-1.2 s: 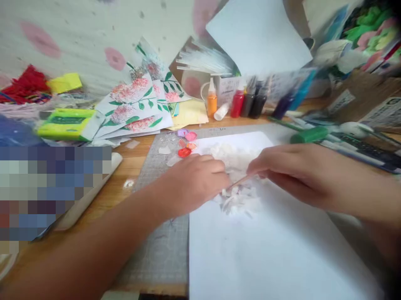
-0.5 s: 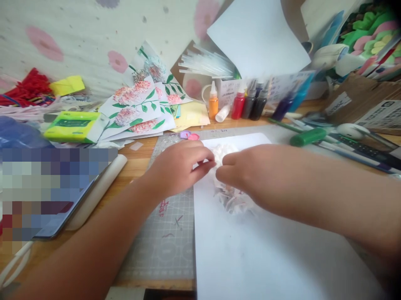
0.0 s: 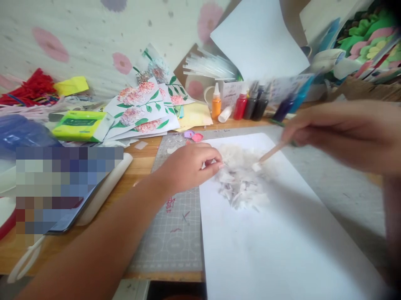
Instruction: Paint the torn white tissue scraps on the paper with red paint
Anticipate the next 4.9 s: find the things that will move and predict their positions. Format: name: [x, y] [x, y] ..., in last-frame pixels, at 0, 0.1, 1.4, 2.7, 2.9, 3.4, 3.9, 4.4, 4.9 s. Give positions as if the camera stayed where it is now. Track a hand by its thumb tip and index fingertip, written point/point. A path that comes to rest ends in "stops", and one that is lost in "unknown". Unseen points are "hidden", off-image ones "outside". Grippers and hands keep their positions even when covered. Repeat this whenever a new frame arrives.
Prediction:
wooden craft stick: [259, 160] [260, 158] [261, 148] [249, 152] [248, 153] [248, 149] stops
small white tissue scrap: hidden [244, 173] hidden [226, 164] [225, 164] [228, 160] [226, 160] [227, 158] [229, 161]
left hand: [221, 164]/[219, 166] [228, 170]/[227, 164] [207, 158]/[201, 164] [227, 166]/[226, 165] [223, 164]/[226, 161] [232, 161]/[226, 157] [231, 158]/[226, 168] [227, 156]/[226, 163] [231, 159]/[225, 167]

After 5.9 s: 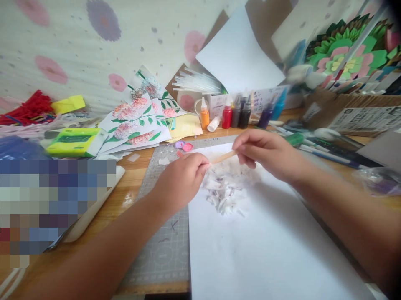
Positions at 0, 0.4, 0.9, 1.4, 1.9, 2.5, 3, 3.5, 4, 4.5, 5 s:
wooden craft stick: [223, 157] [223, 158] [221, 158] [219, 157] [220, 161] [256, 125] [236, 161] [236, 165] [240, 181] [245, 173] [243, 179]
left hand: [208, 166]/[206, 174] [204, 164]/[200, 175] [202, 163]/[200, 167] [197, 161]/[194, 170] [204, 161]/[200, 174] [192, 152]/[187, 166] [204, 168]/[199, 171] [204, 168]/[191, 181] [197, 170]/[187, 176] [201, 164]/[204, 168] [204, 166]/[194, 180]
right hand: [236, 150]/[235, 150] [235, 158]/[232, 156] [231, 152]/[239, 165] [228, 157]/[230, 158] [224, 158]/[243, 171] [263, 128]/[270, 143] [245, 153]/[249, 156] [243, 158]/[246, 156] [243, 168]/[244, 171] [246, 163]/[247, 166] [247, 168]/[246, 169]

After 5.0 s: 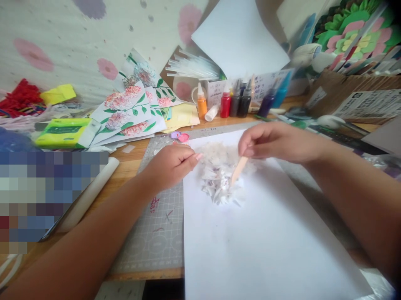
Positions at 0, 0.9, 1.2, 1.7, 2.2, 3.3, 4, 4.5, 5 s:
wooden craft stick: [239, 168] [243, 164] [241, 164] [235, 169] [239, 163] [233, 166] [235, 170] [230, 181] [231, 176]
left hand: [199, 156]/[189, 171] [201, 157]/[185, 170] [199, 160]/[198, 165] [197, 159]/[203, 163] [204, 165]/[197, 167] [192, 160]/[199, 163] [196, 158]/[206, 158] [194, 157]/[206, 155] [198, 156]/[206, 152]
right hand: [243, 157]/[243, 158] [246, 152]/[247, 152] [243, 153]/[244, 154] [239, 161]/[239, 162] [240, 155]/[241, 157] [239, 155]/[239, 155] [240, 152]/[240, 156] [237, 162]/[236, 165] [240, 157]/[240, 160]

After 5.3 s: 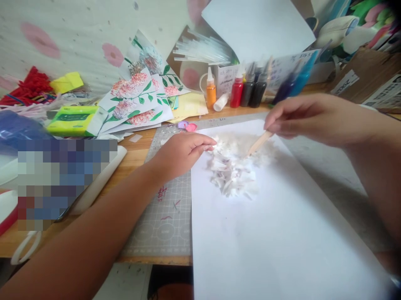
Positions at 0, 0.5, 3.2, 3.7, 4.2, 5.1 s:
wooden craft stick: [261, 142] [259, 144] [343, 175] [343, 175] [343, 175] hidden
clear flower-shaped paint palette: [177, 131] [177, 131] [182, 139] [185, 141] [192, 156] [190, 176]
blue paintbrush: hidden hidden hidden hidden [326, 52] [221, 163]
left hand: [206, 145]/[214, 144] [205, 147]/[211, 149] [166, 136]/[162, 140] [164, 139]/[163, 134] [170, 148]/[174, 142] [171, 157]/[161, 167]

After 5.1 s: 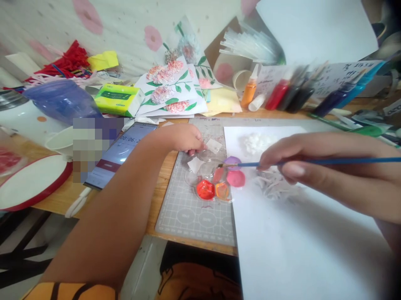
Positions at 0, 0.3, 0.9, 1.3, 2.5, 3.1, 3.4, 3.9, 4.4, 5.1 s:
blue paintbrush: [313, 162] [298, 178] [312, 139] [312, 135] [301, 132] [304, 131] [304, 131] [308, 130] [301, 143] [297, 144]
right hand: [278, 170]/[268, 172] [270, 183]/[263, 181] [281, 145]/[280, 149] [278, 140]/[278, 146] [277, 135]/[277, 142] [282, 134]/[279, 141] [280, 135]/[279, 142] [281, 138]/[277, 139] [271, 150]/[269, 154] [278, 155]/[273, 155]

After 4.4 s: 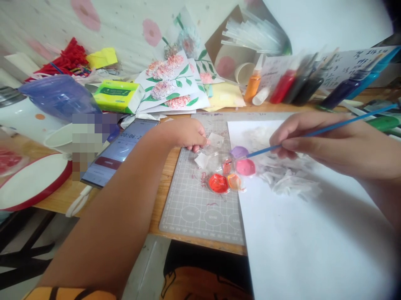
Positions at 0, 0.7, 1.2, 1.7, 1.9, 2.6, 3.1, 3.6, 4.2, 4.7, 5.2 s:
clear flower-shaped paint palette: [224, 163] [223, 163] [223, 163] [222, 163] [222, 163] [218, 160] [217, 158] [215, 158] stops
blue paintbrush: [315, 133] [309, 135] [313, 125] [308, 129] [301, 132] hidden hidden hidden outside [379, 111] [354, 125]
right hand: [281, 143]/[278, 147] [287, 148]/[281, 149] [311, 122]/[294, 130] [297, 131]/[287, 135] [289, 135]/[279, 140] unknown

